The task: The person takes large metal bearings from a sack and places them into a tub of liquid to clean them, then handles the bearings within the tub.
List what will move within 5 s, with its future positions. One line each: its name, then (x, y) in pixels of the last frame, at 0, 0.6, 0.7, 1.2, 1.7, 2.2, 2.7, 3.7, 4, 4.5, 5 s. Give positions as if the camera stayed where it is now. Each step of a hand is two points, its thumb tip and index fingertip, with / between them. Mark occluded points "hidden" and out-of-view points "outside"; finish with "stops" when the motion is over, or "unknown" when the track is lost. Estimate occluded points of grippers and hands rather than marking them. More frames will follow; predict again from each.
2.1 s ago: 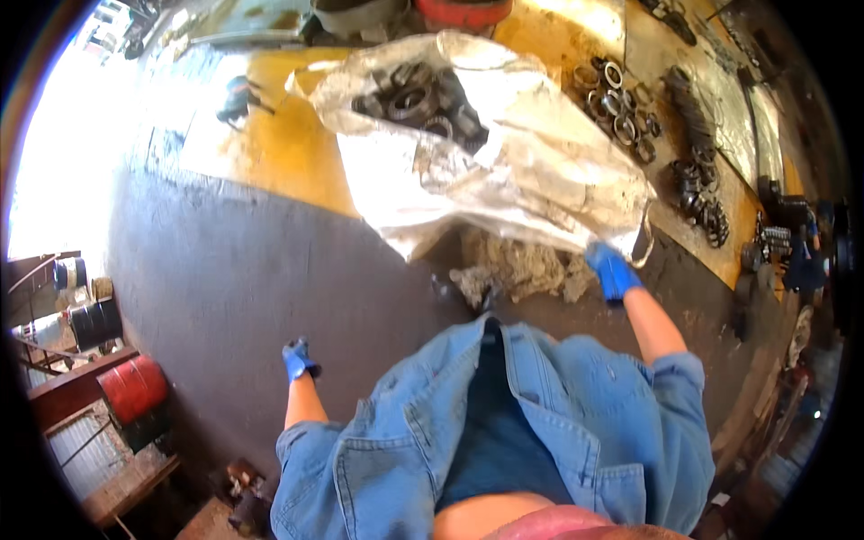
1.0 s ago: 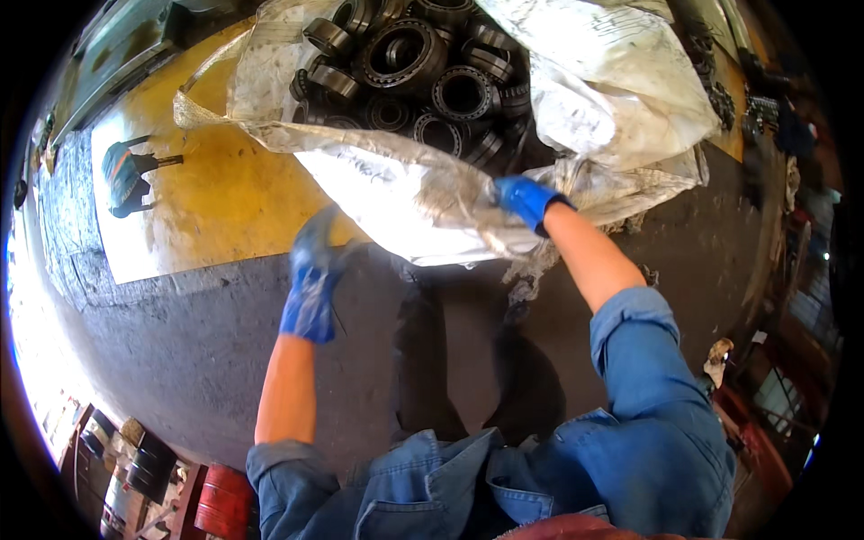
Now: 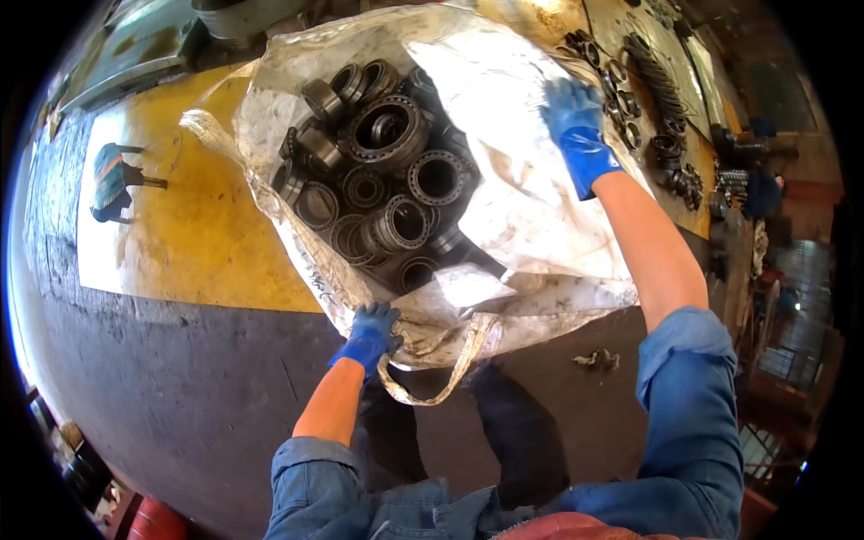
large white woven sack: (439, 189) (473, 197) (468, 193) (453, 206) (425, 249) (432, 207) (449, 203) (449, 203) (419, 203) (383, 200) (367, 165)
left hand: (398, 342)/(395, 315) (406, 334)/(398, 306) (397, 335)/(388, 307) (416, 333)/(405, 308) (405, 330)/(391, 305) (386, 325)/(370, 299) (213, 411)/(195, 397) (160, 169)/(166, 136) (196, 160)/(212, 128) (244, 107)/(276, 98) (306, 114)/(322, 117)
right hand: (544, 114)/(550, 90) (531, 151)/(531, 128) (547, 166)/(552, 144) (498, 221)/(492, 202) (545, 197)/(545, 188) (558, 283)/(557, 280) (559, 359)/(563, 356) (399, 501)/(402, 493) (330, 347)/(338, 352) (240, 159)/(272, 155) (231, 166)/(254, 169)

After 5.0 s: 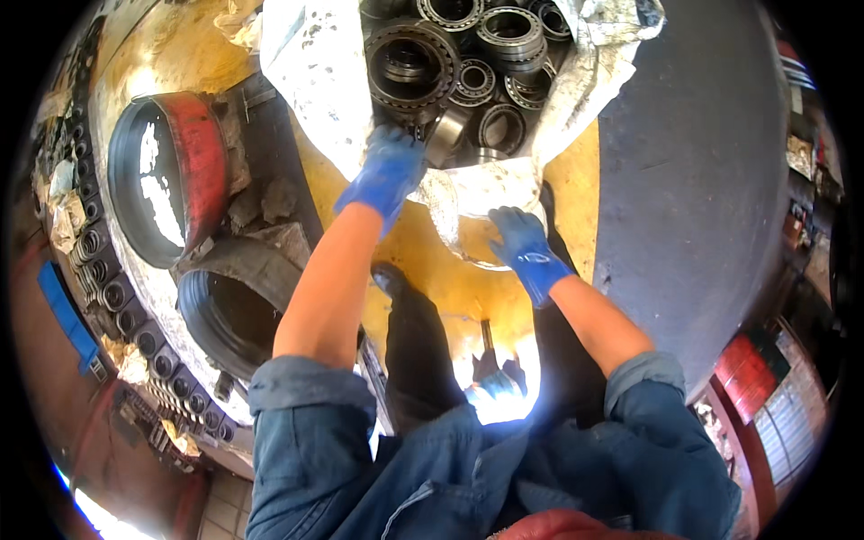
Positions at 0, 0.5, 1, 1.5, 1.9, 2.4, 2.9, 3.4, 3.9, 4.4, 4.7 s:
large white woven sack: (452, 94) (457, 126) (458, 145) (460, 154) stops
wide steel roller bearing: (397, 161) (397, 161) (397, 161) (397, 161) (397, 161) (397, 161) (424, 193) (416, 193) (413, 246) (288, 355) (267, 342)
left hand: (429, 167)/(426, 148) (385, 210)/(384, 197) (389, 216)/(387, 201) (412, 218)/(410, 212) (468, 280)/(457, 265) (489, 348)/(482, 337) (448, 188)/(426, 180) (438, 190)/(440, 191) (408, 267)/(413, 251) (276, 380)/(283, 364) (242, 351)/(251, 338)
right hand: (499, 241)/(499, 212) (481, 224)/(486, 210) (482, 215)/(486, 208) (495, 239)/(496, 234) (490, 259)/(492, 248) (514, 332)/(520, 320) (446, 130)/(438, 111) (442, 140)/(434, 116) (443, 134)/(436, 114) (419, 205)/(412, 188) (290, 287)/(287, 259)

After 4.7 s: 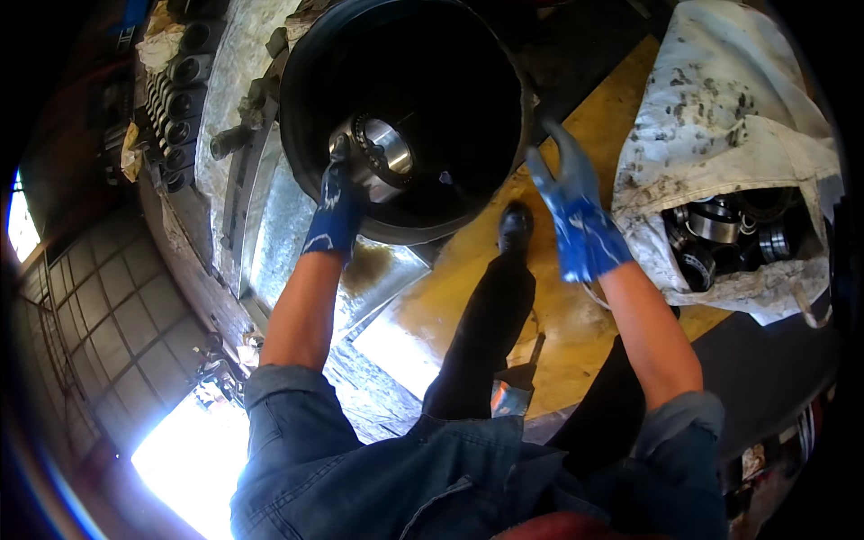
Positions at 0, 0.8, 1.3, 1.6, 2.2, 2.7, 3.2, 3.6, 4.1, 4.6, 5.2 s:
wide steel roller bearing: (374, 158) (345, 117) (372, 138) stops
wide steel roller bearing: (713, 224) (713, 224) (713, 224) (713, 224) (712, 223) (716, 235) (698, 275) (517, 151) (400, 99) (376, 119) (403, 112)
left hand: (336, 137)/(356, 134) (315, 99)/(333, 92) (358, 120)/(364, 123) (522, 134)/(510, 127) (525, 127)/(515, 140) (525, 123)/(506, 137) (536, 144)/(523, 147) (526, 175)/(529, 178) (538, 176)/(538, 176) (532, 182)/(532, 184) (516, 165)/(503, 166)
right hand: (534, 154)/(556, 126) (540, 110)/(557, 106) (526, 109)/(529, 119) (569, 161)/(577, 150) (700, 224)/(701, 209) (701, 241)/(706, 217) (706, 282)/(700, 275) (553, 125)/(555, 148) (385, 81)/(408, 82) (362, 100)/(383, 102) (677, 197)/(667, 192)

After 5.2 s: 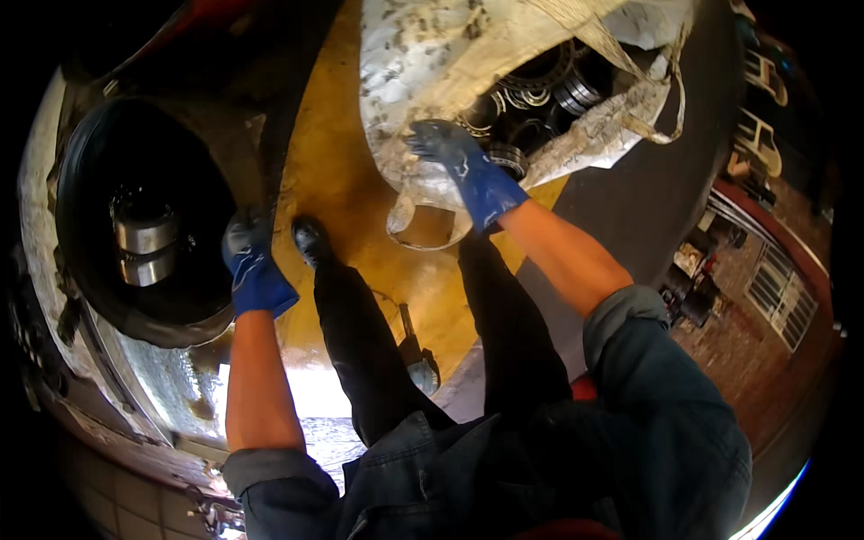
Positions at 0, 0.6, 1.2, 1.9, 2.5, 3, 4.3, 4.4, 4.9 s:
grooved double-row steel bearing: (505, 159) (505, 159) (505, 159) (505, 157) (492, 158) (474, 175) (135, 239) (133, 235) (147, 183)
left hand: (258, 205)/(252, 210) (227, 215)/(219, 227) (228, 224)/(223, 235) (224, 216)/(217, 227) (214, 224)/(203, 233) (226, 217)/(217, 222) (271, 205)/(274, 205) (272, 206)/(276, 205) (279, 210)/(280, 208)
right hand: (426, 125)/(417, 126) (440, 141)/(459, 121) (433, 123)/(441, 103) (495, 171)/(497, 141) (490, 166)/(504, 146) (470, 190)/(482, 175) (160, 234)/(162, 181) (151, 232)/(155, 180) (148, 188)/(155, 151)

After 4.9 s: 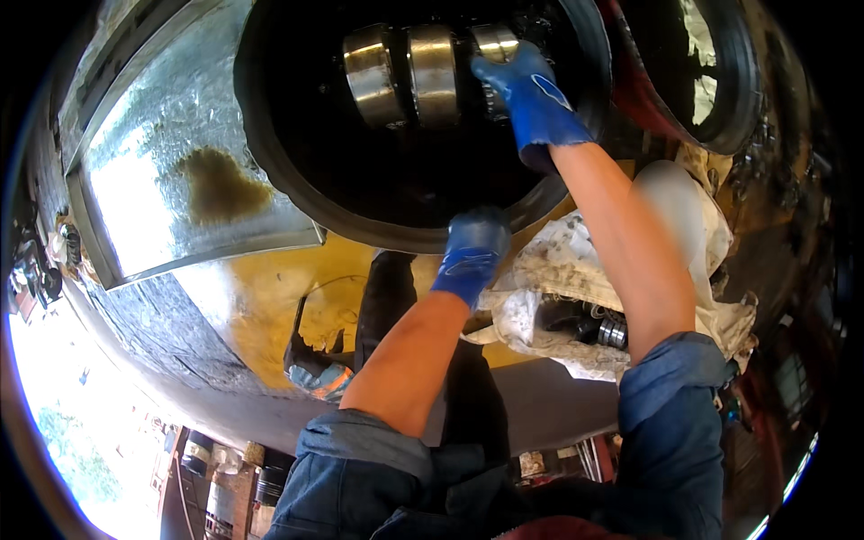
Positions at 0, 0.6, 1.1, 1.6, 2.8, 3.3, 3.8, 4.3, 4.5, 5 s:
wide steel roller bearing: (585, 335) (585, 335) (585, 335) (557, 308) (603, 272) (547, 77) (541, 73) stops
left hand: (493, 226)/(492, 223) (461, 198)/(454, 187) (443, 160)/(419, 148) (420, 147)/(394, 137) (481, 212)/(468, 207) (489, 224)/(486, 223) (482, 226)/(479, 224) (466, 197)/(460, 183) (448, 173)/(425, 169) (430, 150)/(407, 145)
right hand: (479, 65)/(510, 59) (601, 227)/(606, 209) (555, 317)/(559, 318) (525, 287)/(525, 289) (591, 302)/(601, 276) (543, 49)/(544, 57) (573, 49)/(557, 60) (600, 234)/(585, 213) (580, 315)/(579, 304) (578, 276)/(584, 280)

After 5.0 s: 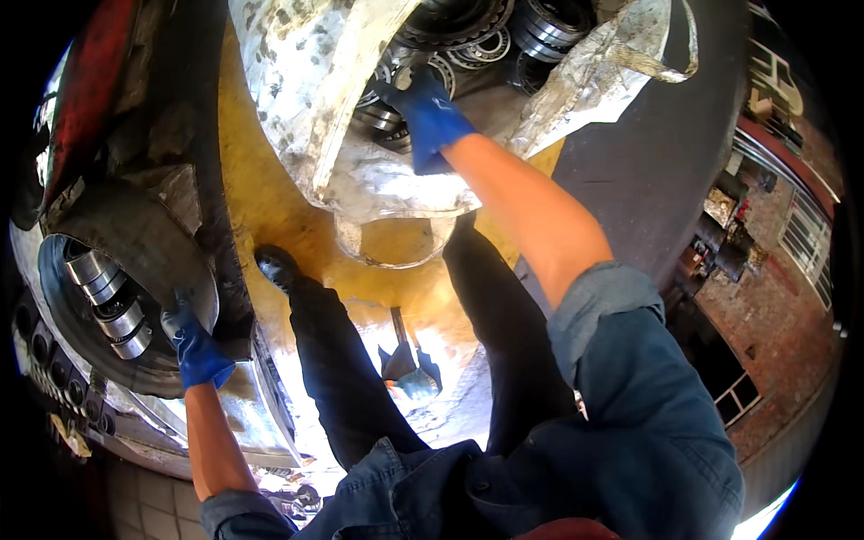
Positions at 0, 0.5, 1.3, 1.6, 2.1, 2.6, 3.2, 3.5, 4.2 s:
large white woven sack: (432, 94) (432, 94) (392, 131) (374, 144) (368, 156) (316, 84) stops
smaller grooved steel bearing: (379, 117) hidden hidden (326, 159) (296, 158) (352, 167) (125, 360) (70, 374) (79, 325)
left hand: (176, 284)/(181, 289) (198, 237)/(197, 239) (194, 265)/(192, 274) (191, 265)/(187, 271) (187, 274)/(186, 280) (197, 270)/(203, 270) (215, 258)/(219, 255) stops
right hand: (381, 87)/(417, 65) (428, 52)/(425, 36) (357, 119)/(370, 96) (335, 133)/(355, 112) (308, 175)/(319, 143) (369, 161)/(356, 138) (173, 356)/(147, 284) (79, 346)/(58, 292) (74, 313)/(79, 290)

